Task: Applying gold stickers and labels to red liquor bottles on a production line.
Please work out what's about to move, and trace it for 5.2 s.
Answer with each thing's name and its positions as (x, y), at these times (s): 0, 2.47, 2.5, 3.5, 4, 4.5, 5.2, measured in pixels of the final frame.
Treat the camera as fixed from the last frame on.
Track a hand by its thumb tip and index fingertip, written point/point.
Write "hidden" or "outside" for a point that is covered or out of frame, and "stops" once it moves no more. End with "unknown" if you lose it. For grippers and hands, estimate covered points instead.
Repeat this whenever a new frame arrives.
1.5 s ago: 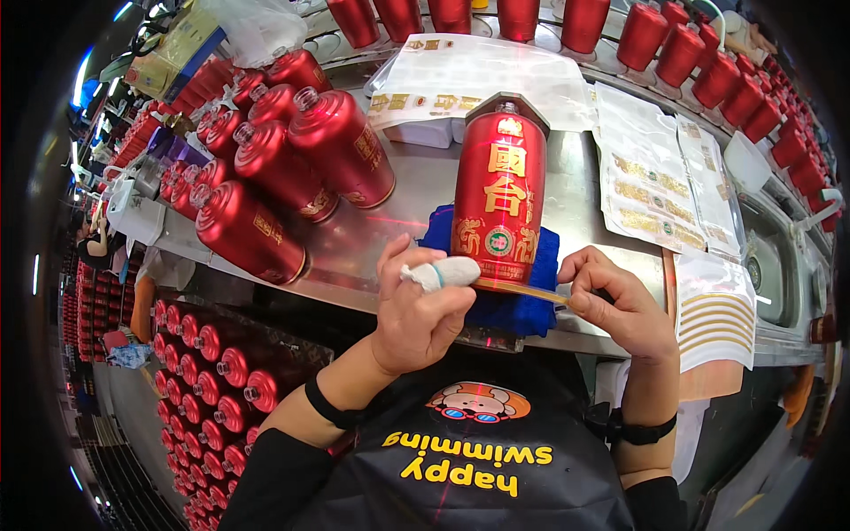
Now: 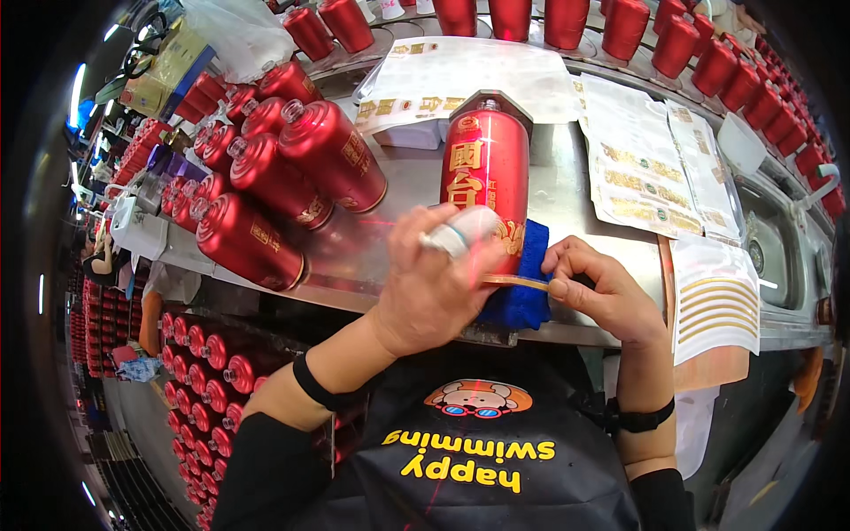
left hand: (493, 282)/(501, 254) (457, 308)/(472, 309) (456, 308)/(470, 309) (468, 308)/(483, 312) (461, 307)/(476, 309) (471, 305)/(485, 311) (461, 308)/(474, 307)
right hand: (550, 291)/(565, 298) (525, 283)/(544, 284) (524, 282)/(543, 284) (532, 293)/(545, 289) (531, 295)/(546, 292) (527, 288)/(543, 287) (521, 289)/(535, 284)

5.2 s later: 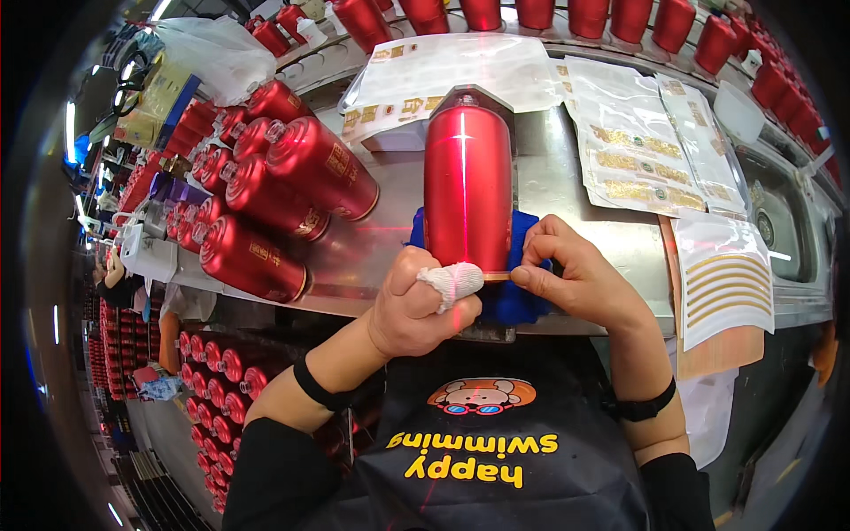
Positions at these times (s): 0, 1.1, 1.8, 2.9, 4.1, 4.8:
thin gold strip sticker: (495, 276) (469, 276) (484, 277) (495, 274) (467, 276) (480, 275)
dark green scraper card: hidden hidden (579, 275) (546, 286) (524, 307) (537, 305)
left hand: (457, 305)/(467, 305) (462, 279)/(429, 217) (472, 272)/(427, 207) (450, 305)/(466, 305) (473, 289)/(453, 225) (474, 280)/(468, 220)
right hand: (515, 282)/(530, 276) (519, 277)/(533, 272) (577, 253)/(563, 213) (545, 261)/(539, 250) (518, 288)/(522, 269) (533, 286)/(535, 270)

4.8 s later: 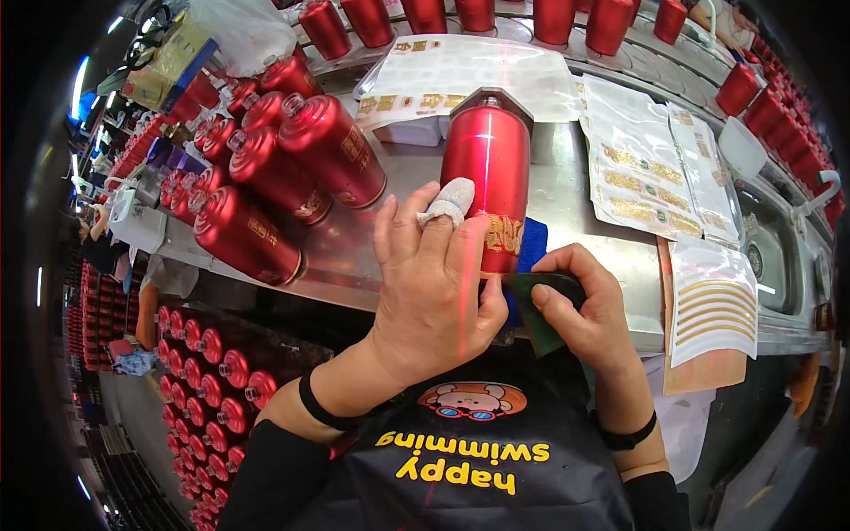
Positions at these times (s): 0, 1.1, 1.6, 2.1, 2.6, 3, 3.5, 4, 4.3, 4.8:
dark green scraper card: (539, 311) (531, 314) hidden hidden hidden hidden hidden hidden hidden (558, 292)
left hand: (481, 280)/(484, 218) (474, 281)/(480, 216) (470, 270)/(477, 213) (472, 269)/(480, 213) (466, 267)/(453, 207) (445, 264)/(439, 204) (466, 267)/(440, 203) (477, 269)/(439, 202) (480, 272)/(437, 201) (488, 312)/(511, 300)
right hand: (538, 291)/(540, 276) (529, 294)/(528, 276) (543, 296)/(528, 253) (539, 317)/(495, 276) (545, 315)/(511, 270) (543, 316)/(510, 270) (545, 316)/(512, 270) (544, 317)/(509, 270) (543, 316)/(510, 270) (552, 295)/(544, 246)

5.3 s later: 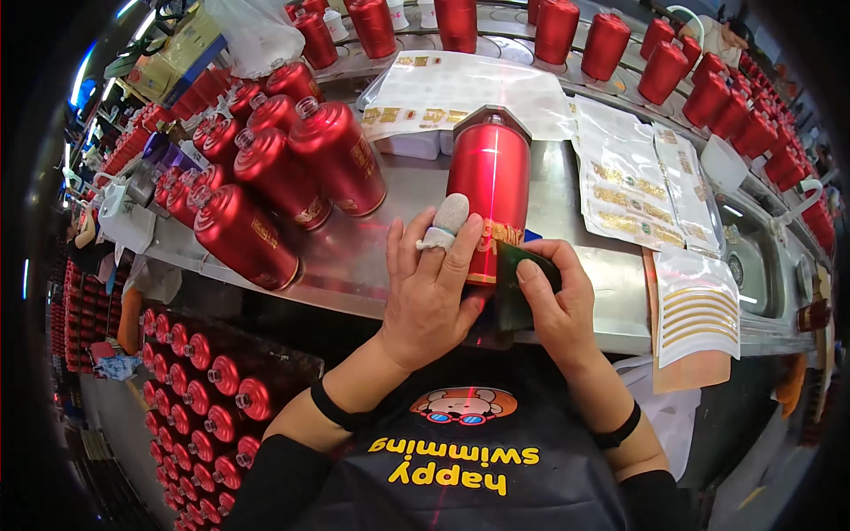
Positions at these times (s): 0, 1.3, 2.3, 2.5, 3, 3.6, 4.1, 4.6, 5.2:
red liquor bottle with gold lettering: (489, 196) (471, 205) (471, 212) (494, 207) (484, 194) (486, 196) (485, 202) stops
thin gold strip sticker: (482, 279) (461, 288) (459, 302) (482, 293) (496, 276) (494, 282) (475, 284) stops
dark green scraper card: (518, 285) hidden hidden hidden hidden (589, 207) hidden hidden hidden
gold square-seal label: hidden hidden (713, 205) (690, 205) (499, 215) (513, 213) (622, 145) (618, 145) (500, 194)
left hand: (472, 288)/(480, 222) (467, 285)/(428, 210) (463, 295)/(425, 221) (491, 298)/(446, 207) (503, 258)/(478, 166) (489, 253)/(473, 186) (492, 299)/(438, 187) (493, 302)/(438, 198) (474, 208)/(443, 161)
right hand: (521, 265)/(523, 254) (682, 224)/(661, 201) (715, 204)/(718, 209) (683, 189)/(684, 186) (543, 200)/(533, 190) (545, 203)/(553, 199) (631, 142)/(635, 144) (623, 144)/(628, 144) (515, 176)/(528, 170)

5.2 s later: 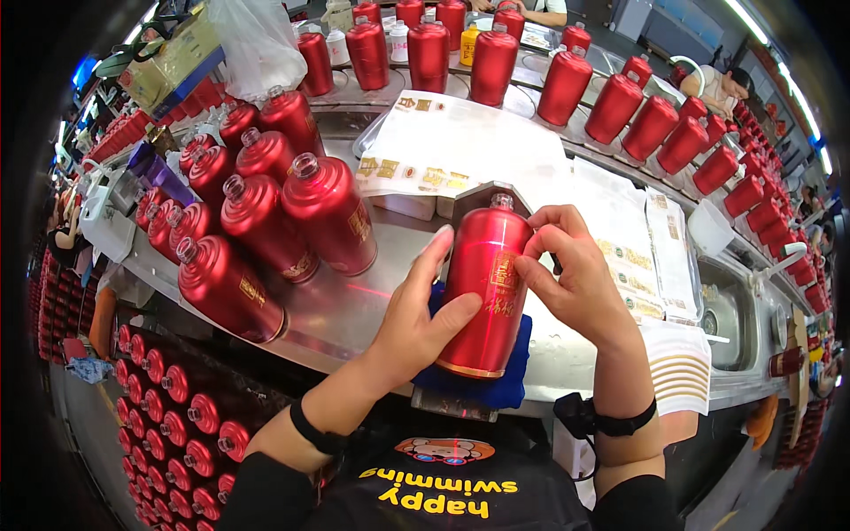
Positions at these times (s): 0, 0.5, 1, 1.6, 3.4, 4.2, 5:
red liquor bottle with gold lettering: (486, 289) (480, 294) (479, 293) (480, 291) (488, 290) (527, 296) (142, 248)
thin gold strip sticker: (470, 372) (468, 372) (468, 370) (468, 371) (479, 374) (487, 383) hidden
dark green scraper card: hidden (551, 268) (552, 268) (545, 272) (573, 270) (596, 253) hidden
gold square-seal label: (502, 283) (502, 276) (495, 274) (499, 273) (502, 265) (523, 289) hidden
left hand: (477, 301)/(445, 233) (497, 270)/(458, 213) (484, 254)/(463, 216) (493, 268)/(461, 212) (495, 348)/(522, 297) (528, 219)/(522, 231) (121, 228)/(120, 230)
right hand: (520, 266)/(533, 261) (511, 266)/(532, 264) (520, 259)/(532, 264) (505, 275)/(535, 262) (562, 261)/(573, 252) (595, 230)/(601, 229) (551, 73)/(538, 61)

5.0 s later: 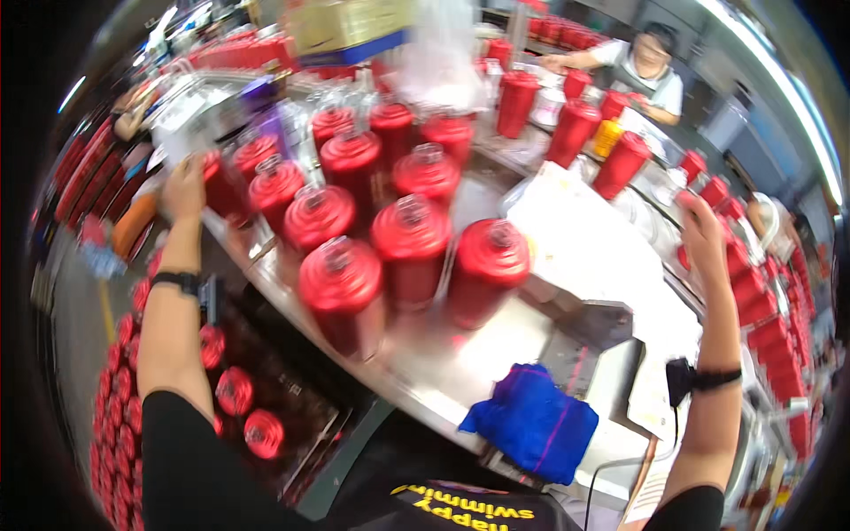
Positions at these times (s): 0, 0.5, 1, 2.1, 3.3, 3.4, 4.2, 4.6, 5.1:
red liquor bottle with gold lettering: (222, 189) (200, 177) (212, 189) stops
plain red liquor bottle: hidden (645, 191) (709, 263) (579, 394) (598, 336) (600, 333) (586, 386) (570, 377) (566, 377)
left hand: (203, 152)/(199, 152) (174, 161)/(164, 154) unknown
right hand: (685, 215)/(680, 198) (664, 162)/(670, 165) (750, 221)/(748, 226) (635, 288)/(631, 284) (595, 228)/(570, 212) (599, 230)/(574, 214) (641, 293)/(632, 281) (643, 297)/(630, 284) (628, 285)/(639, 290)

